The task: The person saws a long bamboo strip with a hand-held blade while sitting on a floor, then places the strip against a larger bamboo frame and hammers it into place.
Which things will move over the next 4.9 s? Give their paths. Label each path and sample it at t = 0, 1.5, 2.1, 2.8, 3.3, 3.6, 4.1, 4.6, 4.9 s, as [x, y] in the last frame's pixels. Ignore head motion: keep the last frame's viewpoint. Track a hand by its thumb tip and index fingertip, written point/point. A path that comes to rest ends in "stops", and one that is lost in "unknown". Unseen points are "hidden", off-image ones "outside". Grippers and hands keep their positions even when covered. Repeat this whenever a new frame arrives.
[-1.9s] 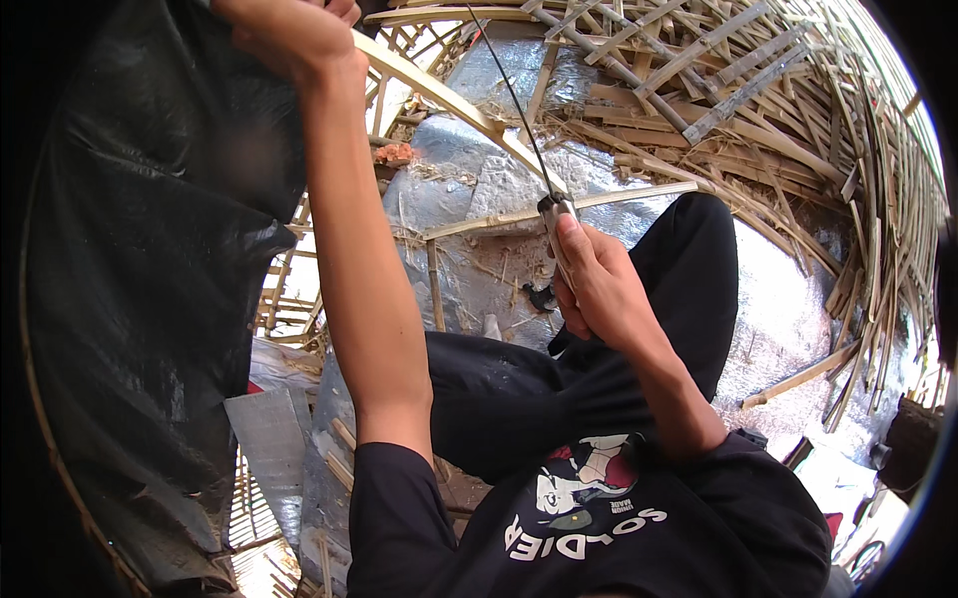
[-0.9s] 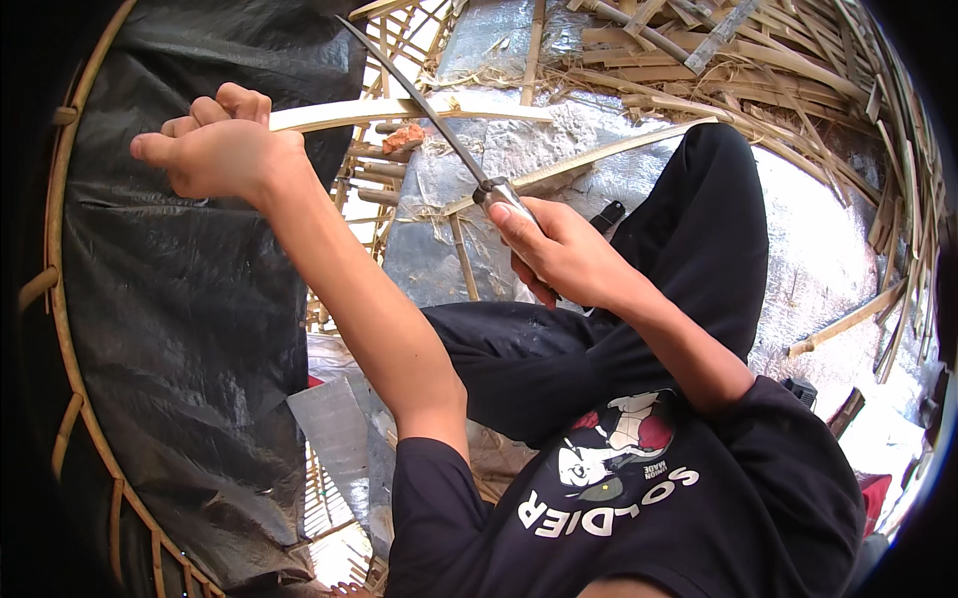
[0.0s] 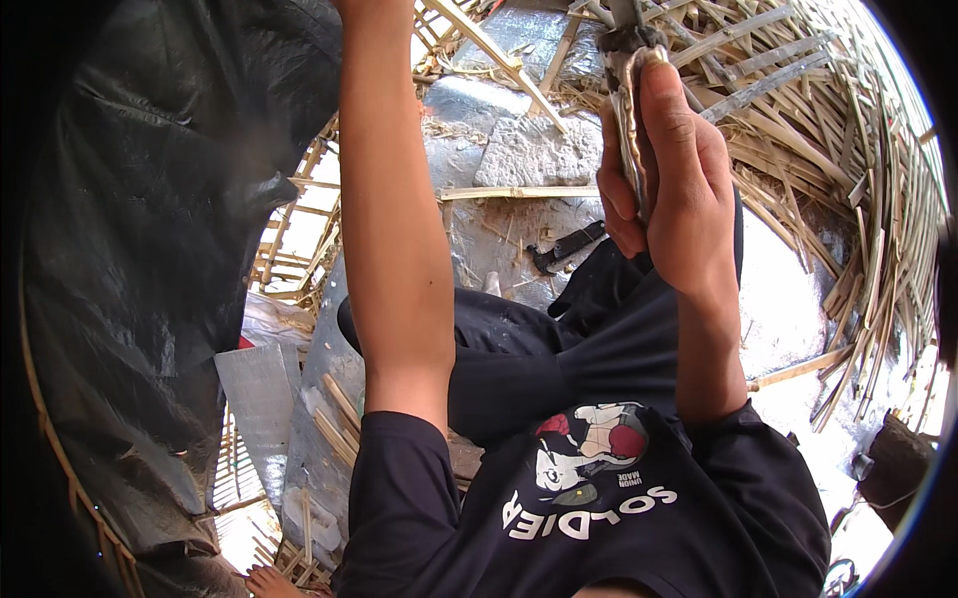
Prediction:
long knife with metal handle: [629, 67] [503, 99] [478, 115] [446, 143] [489, 132] [471, 130] [467, 103] [467, 124] [469, 135]
long pale bamboo strip: [479, 37] [438, 38] [424, 78] [420, 97] [430, 92] [403, 71] [414, 62] [406, 79] [396, 86]
right hand: [634, 81]/[599, 166] [537, 149]/[545, 212] [501, 186]/[529, 225] [493, 213]/[526, 251] [518, 195]/[543, 237] [508, 193]/[534, 253] [489, 165]/[513, 224] [494, 180]/[527, 222] [492, 185]/[530, 224]

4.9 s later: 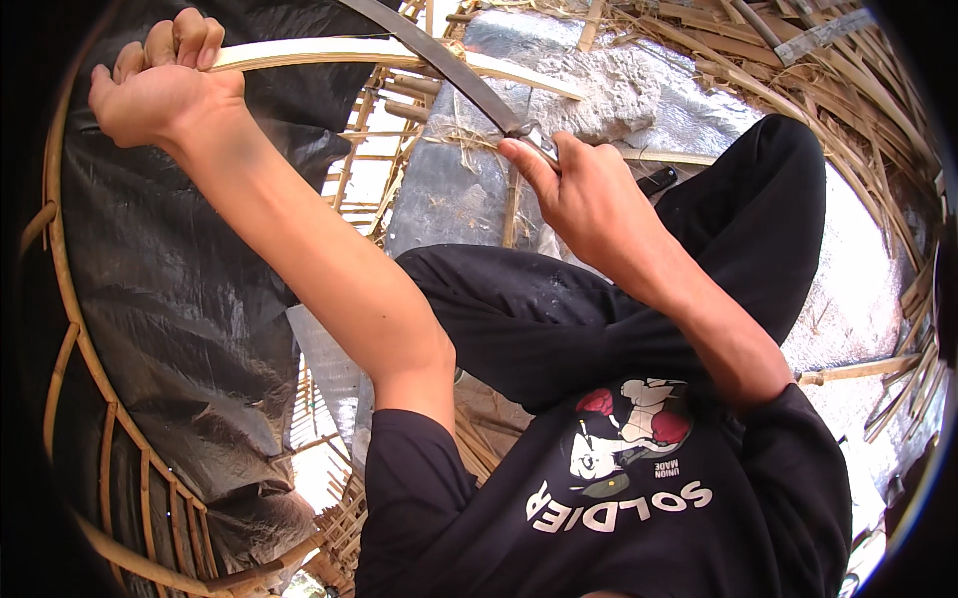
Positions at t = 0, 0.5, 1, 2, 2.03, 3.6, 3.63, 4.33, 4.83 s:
long knife with metal handle: [476, 90] [485, 75] [605, 93] [535, 111] [533, 109] [525, 102] [518, 100] [463, 119] [502, 106]
long pale bamboo strip: [382, 51] [380, 53] [395, 23] [390, 17] [390, 20] outside outside [410, 13] outside
black claw hammer: [653, 184] [653, 184] [653, 184] [653, 184] [653, 184] [653, 184] [653, 184] [612, 166] [724, 113]
right hand: [509, 149]/[567, 185] [529, 138]/[591, 164] [637, 145]/[641, 219] [594, 203]/[631, 230] [598, 201]/[636, 228] [602, 216]/[619, 235] [612, 210]/[631, 227] [623, 183]/[633, 160] [695, 128]/[711, 124]

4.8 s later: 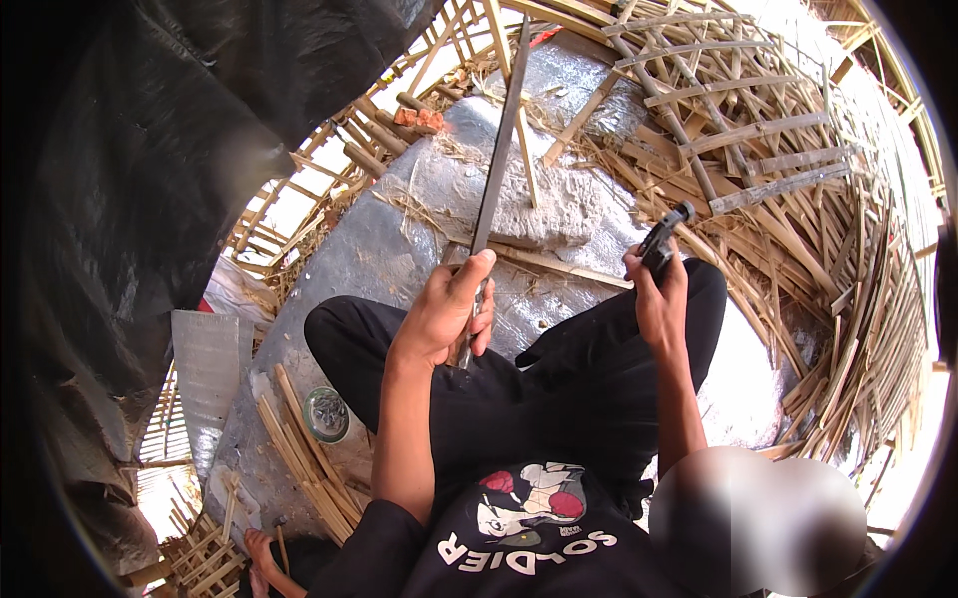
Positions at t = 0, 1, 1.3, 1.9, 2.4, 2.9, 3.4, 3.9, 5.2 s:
long knife with metal handle: [491, 194] [490, 195] [504, 200] [452, 199] [432, 204] [497, 197] [525, 201] [560, 233] [456, 211]
long pale bamboo strip: [503, 60] [512, 42] [544, 66] [445, 81] [409, 96] [513, 62] [550, 72] [620, 85] [429, 79]
black claw hammer: [659, 247] outside [557, 50] [574, 49] outside [550, 13] [620, 9] [670, 24] [604, 56]
left hand: [488, 248]/[483, 295] [493, 241]/[489, 293] [498, 250]/[488, 302] [460, 251]/[457, 300] [443, 265]/[445, 312] [490, 273]/[482, 333] [521, 283]/[506, 343] [553, 287]/[527, 341] [464, 274]/[462, 323]
right hand: [629, 254]/[642, 253] [575, 4]/[602, 9] [567, 46]/[595, 45] [583, 71]/[610, 67] outside [557, 33]/[580, 56] [632, 36]/[651, 54] [661, 42]/[683, 68] [608, 71]/[652, 114]

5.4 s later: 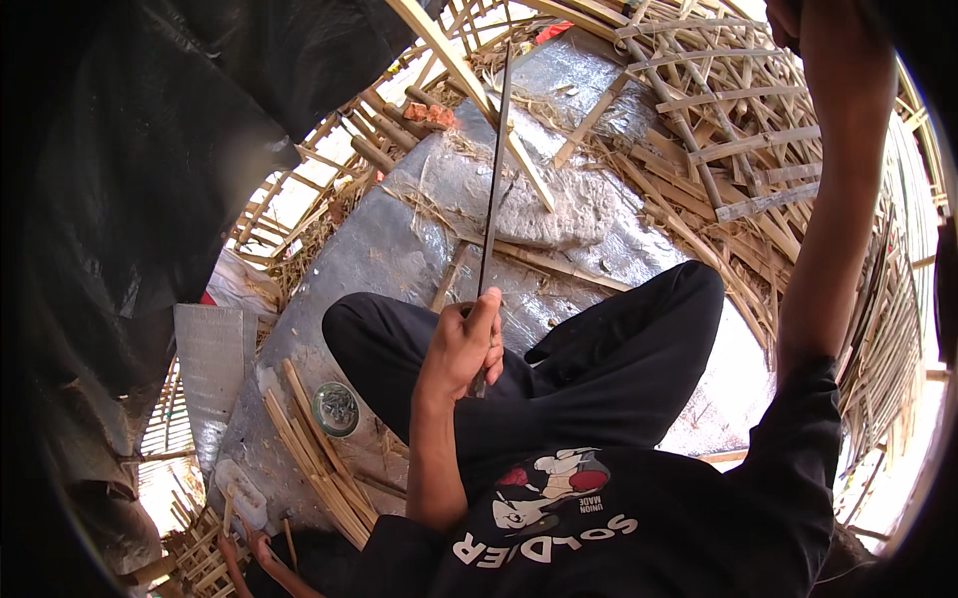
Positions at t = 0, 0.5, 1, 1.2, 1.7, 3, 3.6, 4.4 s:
long knife with metal handle: [491, 224] [449, 271] [483, 269] [511, 250] [561, 186] [677, 211] [738, 161] [594, 186]
long pale bamboo strip: [467, 82] [449, 199] [463, 220] [463, 220] [463, 220] [505, 53] [605, 59] [535, 88]
black claw hammer: [636, 98] [640, 116] [622, 222] [594, 260] hidden [568, 288] stops
left hand: [495, 288]/[492, 332] [466, 299]/[470, 332] [492, 294]/[494, 331] [520, 277]/[524, 319] [572, 221]/[584, 263] outside outside outside

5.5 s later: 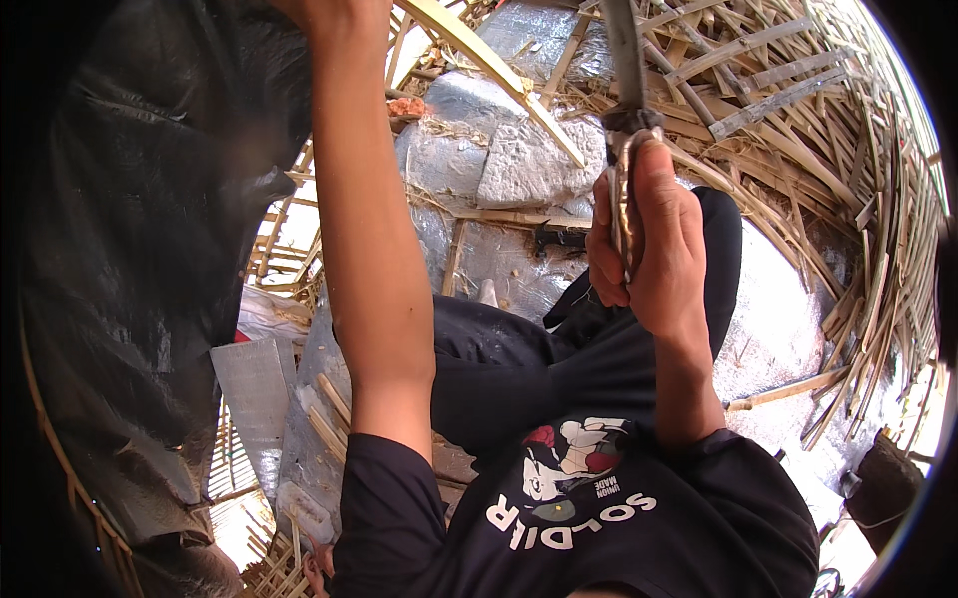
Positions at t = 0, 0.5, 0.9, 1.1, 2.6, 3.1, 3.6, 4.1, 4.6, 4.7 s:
long knife with metal handle: [632, 90] [667, 90] [611, 91] [577, 115] [542, 134] [549, 130] [557, 173] [535, 182] [509, 180] [506, 180]
long pale bamboo strip: [479, 52] [495, 50] [495, 48] [480, 40] [440, 75] [452, 72] [439, 80] [428, 81] stops
right hand: [637, 152]/[593, 228] [676, 140]/[622, 214] [640, 146]/[604, 227] [597, 163]/[589, 237] [558, 182]/[569, 251] [564, 177]/[568, 246] [582, 229]/[582, 304] [562, 266]/[574, 334] [539, 275]/[549, 318] [538, 271]/[547, 312]

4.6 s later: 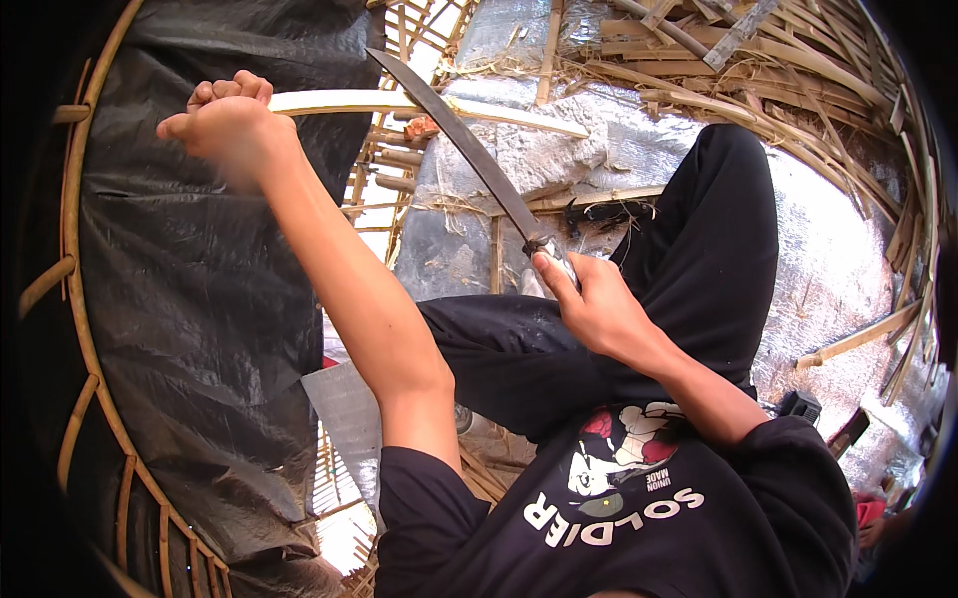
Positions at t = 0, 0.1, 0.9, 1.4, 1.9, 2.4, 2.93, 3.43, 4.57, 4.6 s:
long knife with metal handle: [491, 176] [488, 177] [525, 94] [486, 106] [476, 105] [585, 122] [569, 121] [557, 131] [519, 140] [521, 135]
long pale bamboo strip: [404, 102] [404, 102] [404, 72] [400, 71] [376, 94] [388, 94] [412, 67] [396, 65] [418, 59] [420, 57]
left hand: [158, 141]/[213, 99] [158, 142]/[212, 99] [150, 90]/[216, 49] [170, 81]/[223, 48] [168, 128]/[219, 104] [165, 117]/[221, 88] [168, 66]/[225, 40] [162, 66]/[209, 56] [167, 33]/[207, 22] [171, 31]/[208, 24]
right hand: [539, 260]/[567, 299] [537, 256]/[565, 293] [553, 126]/[570, 190] [526, 141]/[564, 218] [516, 138]/[544, 205] [606, 150]/[611, 195] [588, 146]/[596, 193] [575, 197]/[590, 230] [540, 230]/[558, 262] [543, 228]/[560, 261]

